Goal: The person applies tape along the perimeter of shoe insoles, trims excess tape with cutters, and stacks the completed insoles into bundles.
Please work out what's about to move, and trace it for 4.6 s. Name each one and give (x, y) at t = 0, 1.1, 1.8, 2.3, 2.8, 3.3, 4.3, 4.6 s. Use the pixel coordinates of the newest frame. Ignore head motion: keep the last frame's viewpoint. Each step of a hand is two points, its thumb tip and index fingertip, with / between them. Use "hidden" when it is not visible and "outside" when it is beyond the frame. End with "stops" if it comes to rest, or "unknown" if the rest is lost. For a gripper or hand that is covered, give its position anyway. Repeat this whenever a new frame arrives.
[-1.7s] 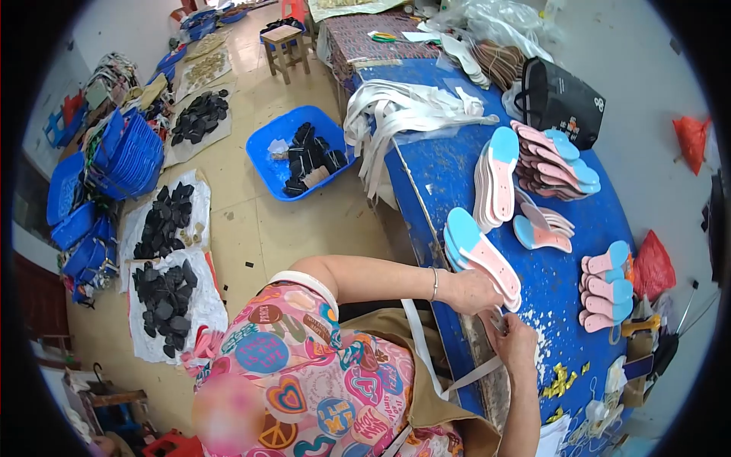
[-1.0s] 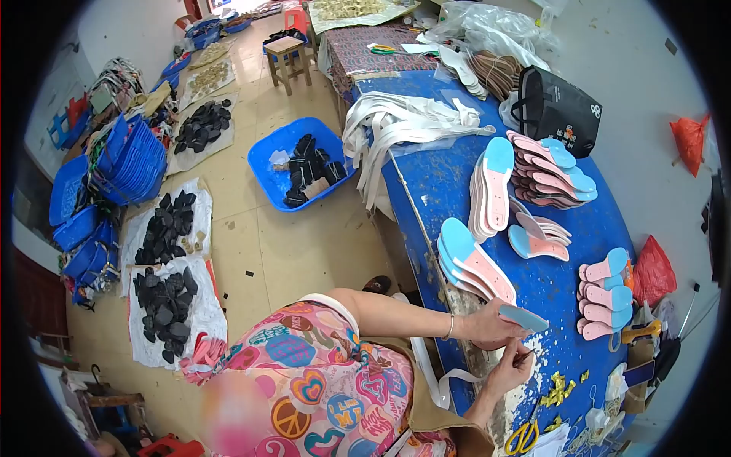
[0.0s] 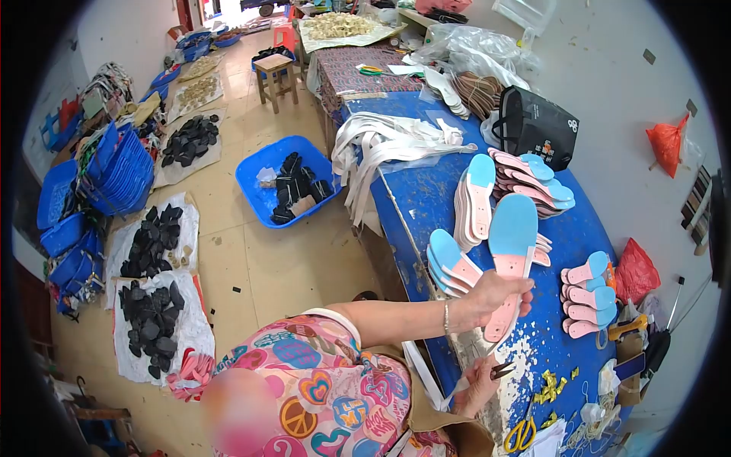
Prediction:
pink and blue insole: (509, 263) hidden (457, 352) (464, 341) (456, 341) (460, 337) (448, 337) (486, 331)
red thread snips: (501, 370) hidden (544, 364) (530, 375) (481, 368) (444, 365) (460, 376) (497, 376)
white tape strip: (528, 265) hidden (487, 395) (479, 396) (441, 381) (450, 345) (444, 365) (492, 368)
bunch of white tape strips: (420, 368) hidden (469, 407) stops

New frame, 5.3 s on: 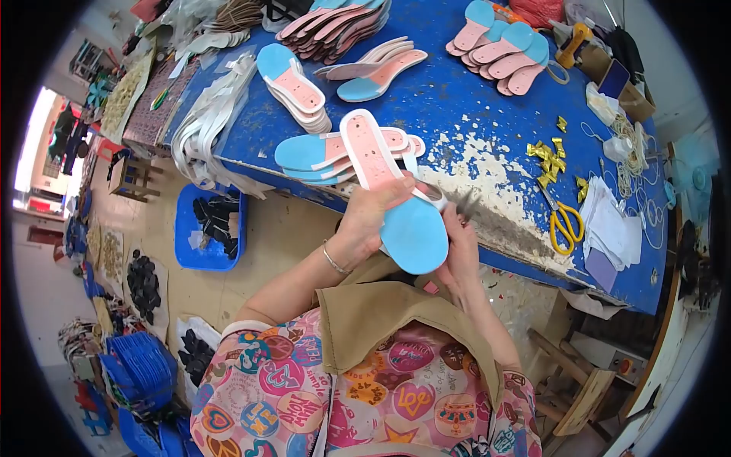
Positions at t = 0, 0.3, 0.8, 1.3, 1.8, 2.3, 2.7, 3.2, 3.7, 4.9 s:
pink and blue insole: (392, 192) (387, 198) (373, 204) (358, 197) (367, 199) (378, 220) (396, 236) (422, 236) (434, 208) (348, 149)
red thread snips: (464, 215) (458, 203) (451, 204) (443, 206) (407, 226) (445, 221) (435, 185) (466, 178) (496, 171) (432, 169)
white tape strip: (432, 197) (422, 193) (407, 194) (388, 201) (388, 217) hidden hidden hidden hidden hidden
left hand: (409, 180)/(411, 174) (402, 186)/(404, 181) (385, 190)/(389, 186) (372, 190)/(377, 191) (378, 198)/(383, 198) (366, 171)/(398, 194) (392, 202)/(407, 222) (420, 196)/(441, 205) (429, 213)/(447, 209) (366, 160)/(366, 125)
right hand: (447, 210)/(434, 205) (442, 206)/(431, 203) (419, 228)/(417, 216) (423, 212)/(416, 216) (384, 230)/(389, 237) (423, 222)/(424, 240) (433, 188)/(434, 185) (448, 211)/(440, 168) (464, 171)/(461, 155) (435, 170)/(425, 154)

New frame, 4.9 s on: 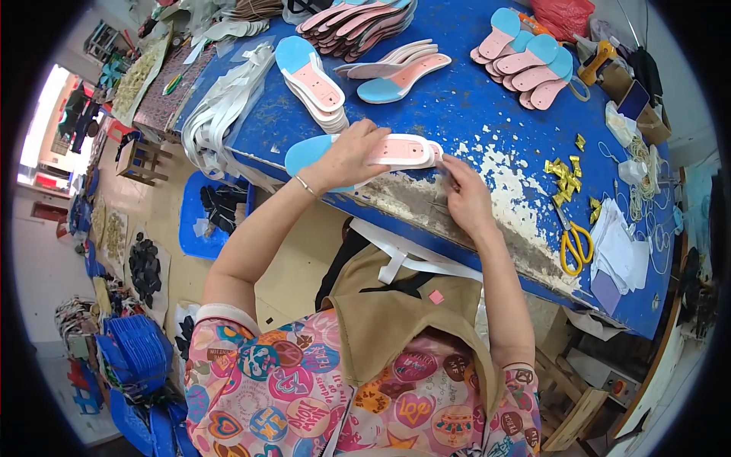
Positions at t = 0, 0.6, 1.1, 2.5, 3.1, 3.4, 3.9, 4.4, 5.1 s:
pink and blue insole: (365, 152) (370, 122) (384, 157) (394, 153) stops
red thread snips: (450, 179) (436, 183) (491, 191) hidden hidden hidden hidden hidden hidden
stack of white-edged insoles: (365, 163) (368, 147) (383, 161) (393, 156) stops
bunch of white tape strips: (413, 254) (413, 254) (413, 254) (400, 258) (463, 263) (588, 302) (649, 308) (630, 218) (619, 235)
left hand: (384, 165)/(386, 129) (391, 145)/(382, 109) (402, 173)/(396, 141) (375, 245)/(378, 226) (383, 236)/(377, 228) (522, 236)/(524, 237) (574, 314)/(572, 301) (484, 331)/(494, 318) (392, 254)/(398, 243)
right hand: (453, 181)/(445, 164) (448, 190)/(438, 167) (483, 186)/(479, 175) (438, 281)/(436, 262) (593, 302)/(605, 290) (647, 394)/(655, 390) unknown

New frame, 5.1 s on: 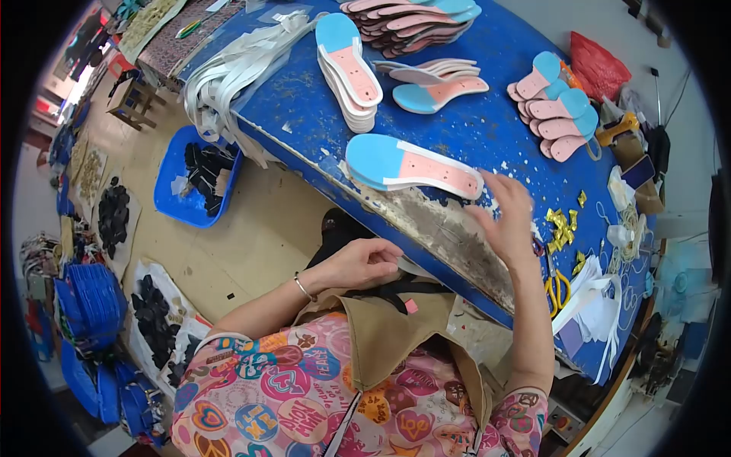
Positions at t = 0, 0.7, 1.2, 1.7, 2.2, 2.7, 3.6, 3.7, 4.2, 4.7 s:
stack of white-edged insoles: (412, 170) (412, 170) (412, 170) (412, 170) (412, 170) (412, 170) (416, 171) (416, 166) (416, 184) (444, 181)
small stack of pink and blue insoles: (434, 83) (434, 83) (426, 85) (436, 103) (442, 109) (433, 119) (413, 155) (414, 150) hidden hidden
left hand: (395, 271)/(401, 259) (389, 231)/(397, 210) (428, 211)/(434, 177) (427, 210)/(435, 180) (424, 209)/(434, 181) (422, 209)/(433, 180) (428, 251)/(435, 220) (426, 240)/(428, 210) (413, 226)/(424, 211) (346, 204)/(347, 181)
right hand: (473, 213)/(489, 175) (460, 151)/(468, 111) (455, 77)/(436, 50) (471, 126)/(467, 101) (461, 151)/(472, 101) (456, 154)/(459, 114) (442, 182)/(438, 143) (434, 184)/(426, 147) (445, 228)/(477, 159) (461, 228)/(510, 177)

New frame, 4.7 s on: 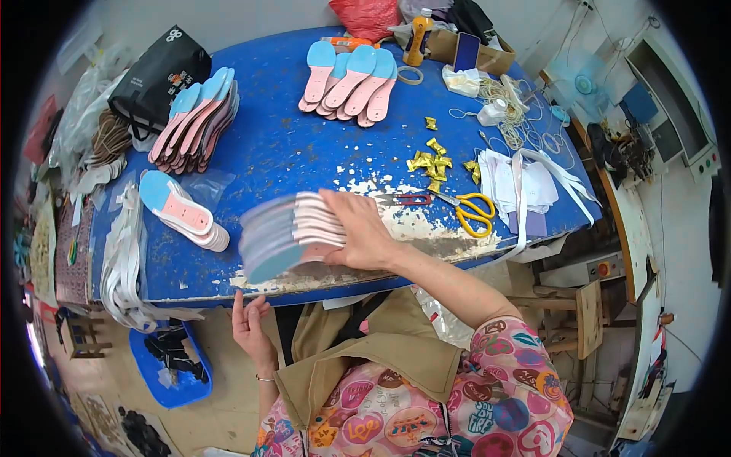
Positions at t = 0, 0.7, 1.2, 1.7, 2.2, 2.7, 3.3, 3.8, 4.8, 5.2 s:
stack of white-edged insoles: (297, 232) (342, 203) (357, 200) (197, 181) (171, 205) (200, 219) (291, 247) (287, 244) (291, 250) (294, 245)
tall stack of white-edged insoles: (183, 210) (183, 210) (183, 210) (183, 210) (171, 217) (218, 253) (310, 286) hidden hidden hidden
left hand: (251, 309)/(240, 292) (232, 304)/(224, 289) (224, 307)/(220, 294) (207, 298)/(205, 286) (161, 222)/(179, 216) (176, 233)/(197, 238) (242, 280)/(202, 261) (285, 249)/(295, 231) (293, 243)/(295, 227) (296, 239)/(300, 225)
right hand: (330, 257)/(327, 189) (343, 259)/(354, 189) (342, 253)/(351, 208) (195, 175)/(195, 190) (160, 200)/(168, 205) (184, 219)/(186, 230) (319, 227)/(317, 231) (386, 216)/(376, 212) (513, 134)/(513, 131) (539, 114)/(538, 113)

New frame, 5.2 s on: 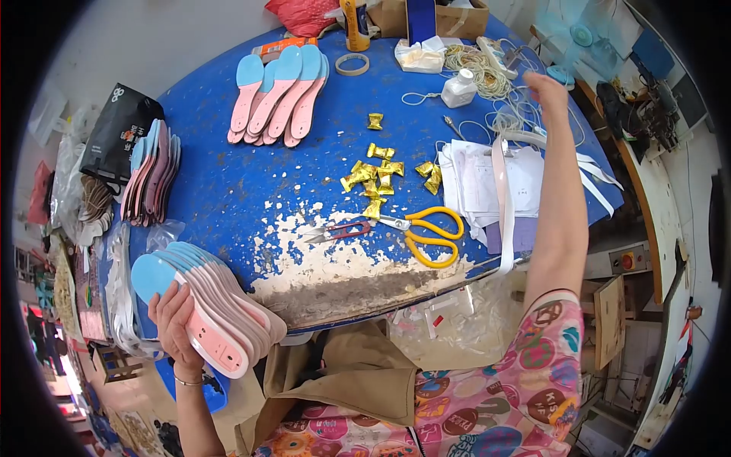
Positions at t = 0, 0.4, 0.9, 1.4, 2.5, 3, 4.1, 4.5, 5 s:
stack of white-edged insoles: (208, 308) (198, 310) (184, 320) (179, 330) (198, 313) (211, 305) (198, 314) (205, 313) (210, 320)
rubber band: (528, 91) (511, 80) (293, 223) (180, 338) (239, 309) (225, 293) (194, 279) (195, 283) (197, 287)
left hand: (177, 325)/(192, 301) (175, 323)/(190, 301) (182, 324)/(189, 300) (199, 359)/(185, 301) (175, 302)/(189, 288) (162, 291)/(173, 270) (161, 297)/(167, 278) (174, 301)/(182, 291) (172, 310)/(177, 293)
right hand: (522, 80)/(521, 78) (513, 68)/(512, 70) (298, 219)/(304, 220) (171, 345)/(177, 342) (286, 319)/(293, 335) (285, 329)/(284, 322) (240, 297)/(242, 293) (239, 304)/(235, 289) (233, 314)/(230, 292)

